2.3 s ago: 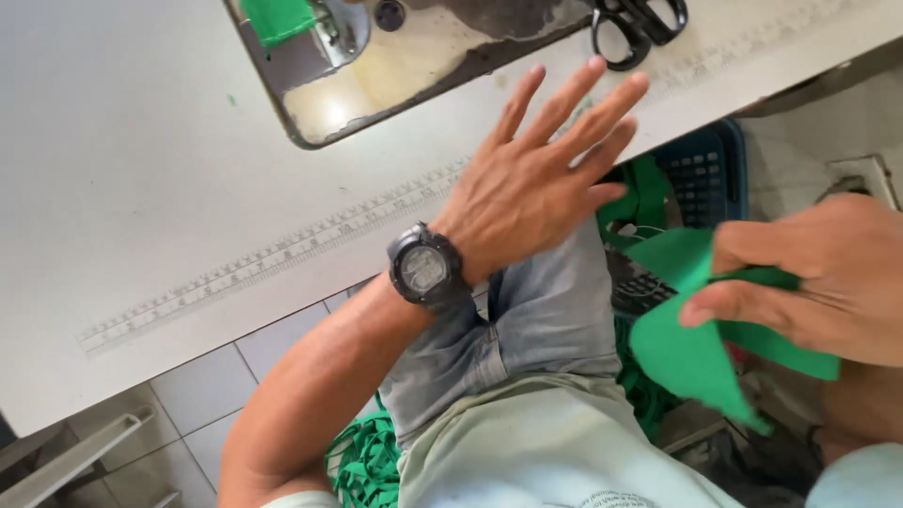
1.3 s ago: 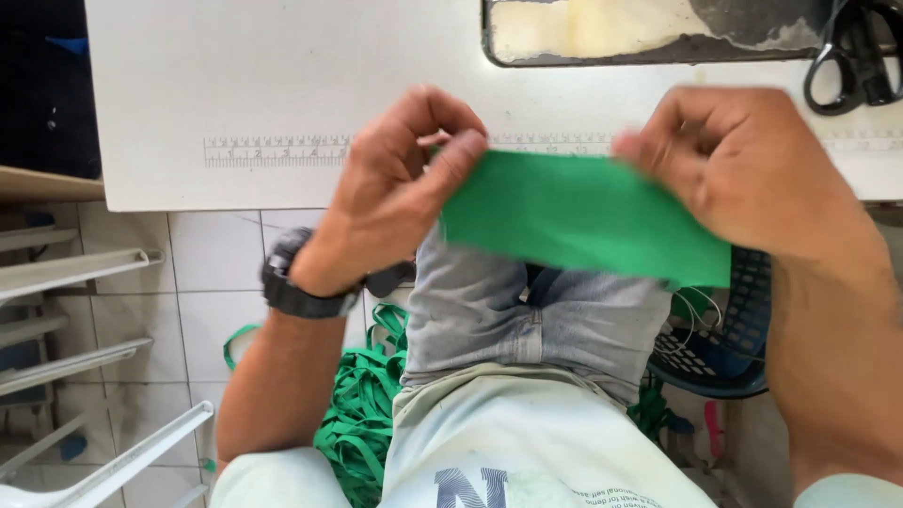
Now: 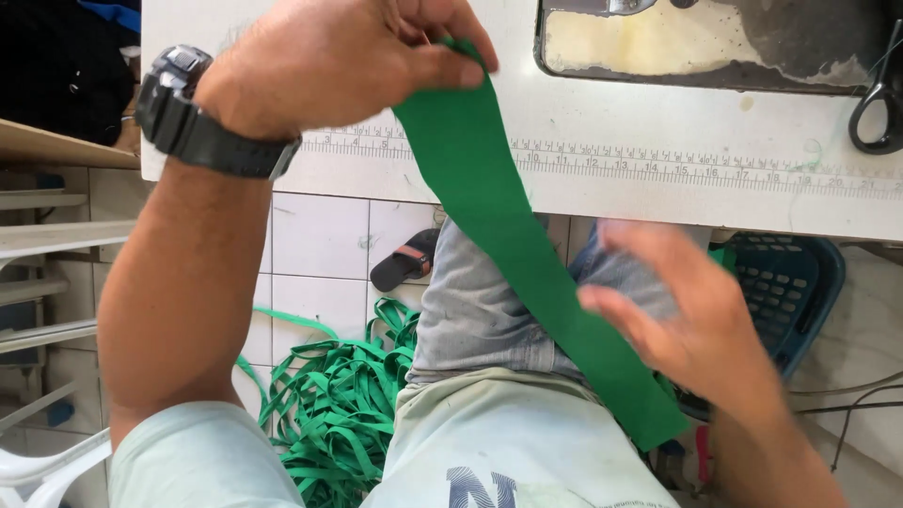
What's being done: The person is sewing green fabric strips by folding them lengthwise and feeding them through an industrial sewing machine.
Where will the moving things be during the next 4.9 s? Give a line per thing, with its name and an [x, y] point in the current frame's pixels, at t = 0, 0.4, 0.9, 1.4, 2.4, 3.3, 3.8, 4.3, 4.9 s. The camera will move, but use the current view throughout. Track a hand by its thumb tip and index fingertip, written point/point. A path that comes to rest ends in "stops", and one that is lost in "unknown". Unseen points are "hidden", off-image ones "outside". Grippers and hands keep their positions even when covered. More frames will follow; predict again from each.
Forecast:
wide green fabric strip: [511, 240] [511, 227] [503, 250] [494, 264] [540, 227] [549, 195] [558, 170] [556, 177] [559, 184]
left hand: [483, 92]/[496, 89] [437, 87]/[468, 88] [486, 129]/[498, 110] [504, 149]/[507, 133] [581, 37]/[568, 42] [622, 35]/[602, 44] [633, 34]/[604, 39] [637, 55]/[614, 26] [643, 45]/[611, 30]
right hand: [590, 303]/[620, 231] [532, 209]/[545, 170] [537, 205]/[544, 211] [513, 202]/[521, 185] [581, 154]/[573, 156] [592, 133]/[588, 128] [589, 159]/[594, 117] [586, 169]/[602, 116] [592, 156]/[600, 122]

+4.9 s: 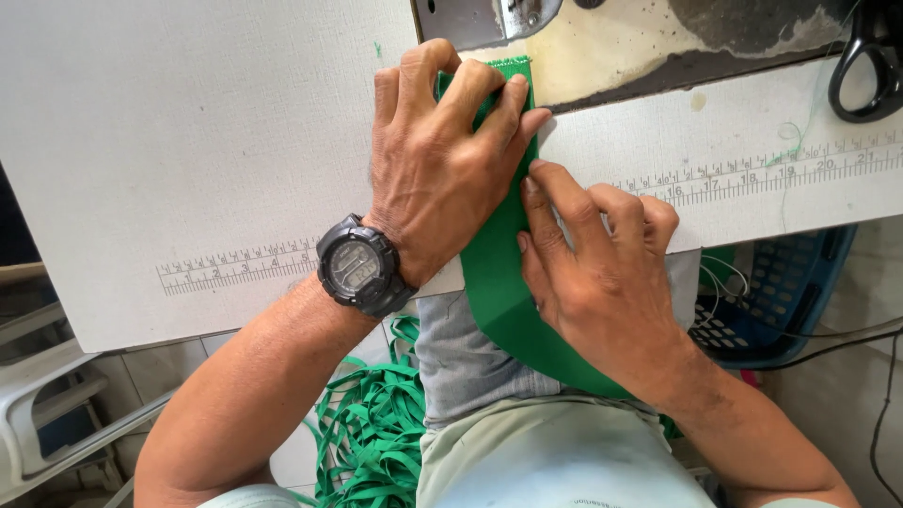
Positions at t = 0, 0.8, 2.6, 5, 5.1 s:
wide green fabric strip: [498, 268] [499, 234] [544, 166] [551, 247] [551, 247]
left hand: [547, 93]/[504, 85] [532, 23]/[493, 30] outside [496, 54]/[486, 49] [498, 84]/[492, 80]
right hand: [528, 223]/[527, 180] [524, 159]/[519, 108] outside [727, 440]/[721, 387] [609, 339]/[619, 281]

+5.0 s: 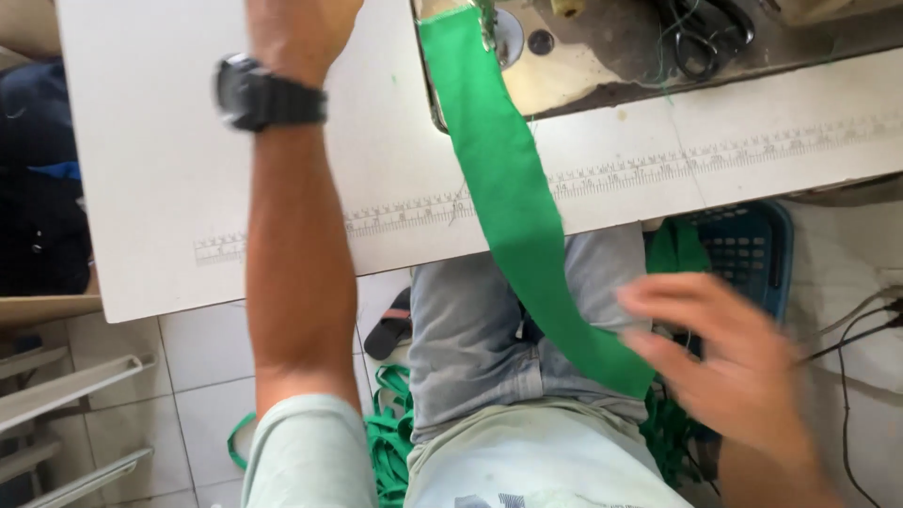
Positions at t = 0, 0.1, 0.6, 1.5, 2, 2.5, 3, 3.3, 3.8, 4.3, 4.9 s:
wide green fabric strip: [515, 205] [515, 205] [505, 245] [503, 240] [501, 228] [499, 225] [497, 227] [495, 222] [497, 222] [502, 218] [497, 188]
left hand: [475, 67]/[469, 61] [478, 89]/[473, 84] [499, 209]/[504, 187] [481, 188]/[511, 159] [478, 152]/[510, 138] [494, 151]/[504, 139] [490, 151]/[503, 141] [494, 149]/[504, 141] [491, 162]/[507, 137] [509, 177]/[505, 134] [501, 123]/[497, 77]
right hand: [665, 359]/[653, 310] [574, 310]/[580, 267] [535, 357]/[534, 319] [562, 321]/[517, 311] [552, 320]/[518, 311] [526, 305]/[515, 308] [530, 302]/[514, 309] [534, 305]/[513, 314] [536, 299]/[511, 309] [530, 299]/[511, 300] [518, 238]/[504, 235]

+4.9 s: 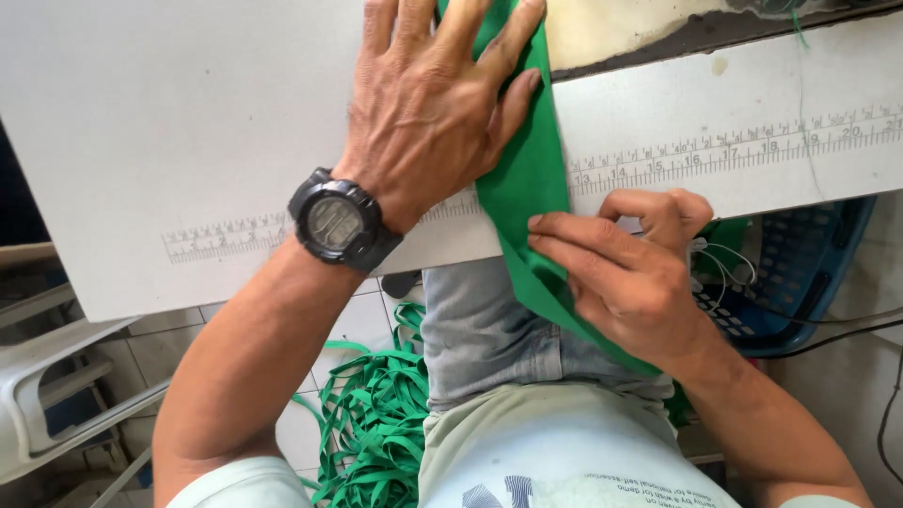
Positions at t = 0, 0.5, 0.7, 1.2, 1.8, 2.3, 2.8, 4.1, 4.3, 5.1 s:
wide green fabric strip: [528, 183] [534, 234] [532, 235] [532, 235] [532, 225] [518, 164] [528, 244] [532, 251] [534, 255] [529, 185]
left hand: [536, 63]/outside [520, 125]/[556, 93] [514, 123]/[551, 97] [519, 132]/[553, 98] [522, 118]/[550, 84] [504, 35]/outside [525, 111]/[550, 88] [525, 111]/[527, 103] [537, 119]/[531, 101] [545, 70]/[528, 25]
right hand: [551, 239]/[532, 231] [572, 373]/[555, 370] [573, 363]/[553, 366] [588, 368]/[556, 366] [594, 354]/[549, 358] [570, 268]/[536, 272] [565, 399]/[560, 402] [608, 389]/[570, 394] [609, 388]/[568, 391] [562, 310]/[552, 305]

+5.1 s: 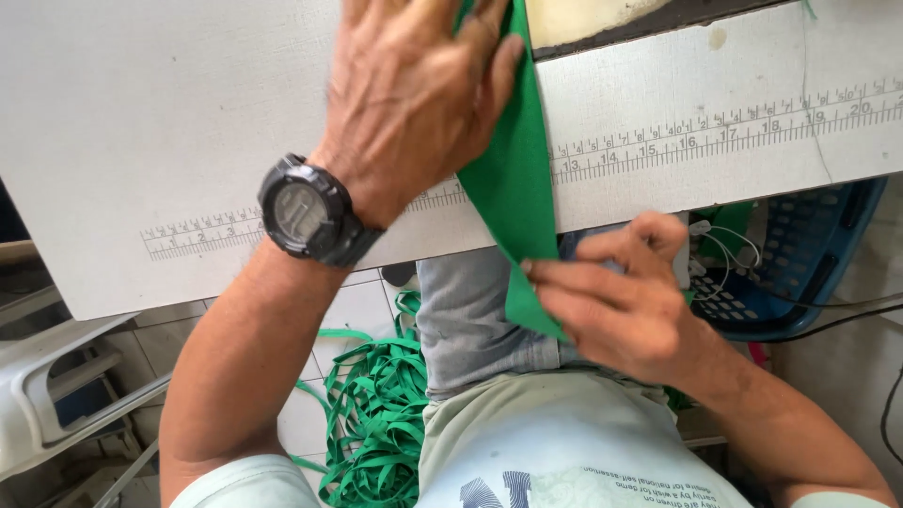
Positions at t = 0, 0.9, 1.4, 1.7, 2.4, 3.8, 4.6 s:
wide green fabric strip: [515, 176] [523, 258] [522, 257] [520, 254] [507, 182] [505, 253] [518, 265]
left hand: [530, 52]/[511, 4] [520, 111]/[533, 100] [523, 107]/[537, 97] [521, 104]/[535, 98] [504, 16]/outside [489, 206]/[488, 163] [499, 215]/[490, 174]
right hand: [550, 306]/[542, 300] [589, 401]/[562, 402] [577, 396]/[567, 407] [582, 406]/[571, 410] [554, 308]/[551, 308] [733, 224]/[766, 174] [567, 344]/[562, 316]

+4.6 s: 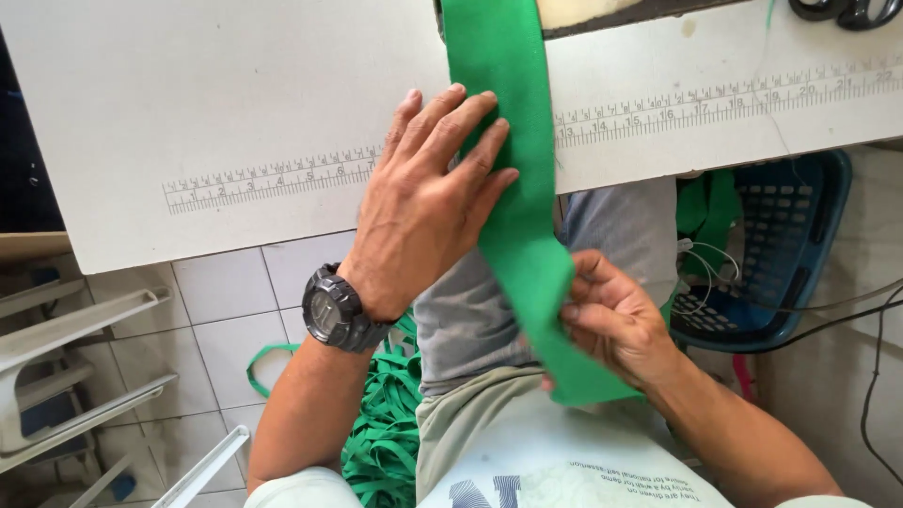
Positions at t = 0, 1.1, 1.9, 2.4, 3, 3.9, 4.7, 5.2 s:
wide green fabric strip: [525, 226] [522, 229] [525, 224] [520, 221] [526, 205] [526, 195] stops
left hand: [511, 170]/[504, 130] [529, 101]/[539, 86] [526, 98]/[545, 94] [533, 108]/[540, 98] [537, 104]/[541, 66] [520, 82]/[547, 49] [527, 82]/[534, 72] [526, 78]/[536, 76]
right hand: [568, 310]/[563, 285] [550, 330]/[529, 331] [555, 323]/[532, 327] [542, 319]/[531, 329] [554, 294]/[528, 309] [557, 298]/[570, 321] [587, 302]/[569, 318] [591, 302]/[570, 318]

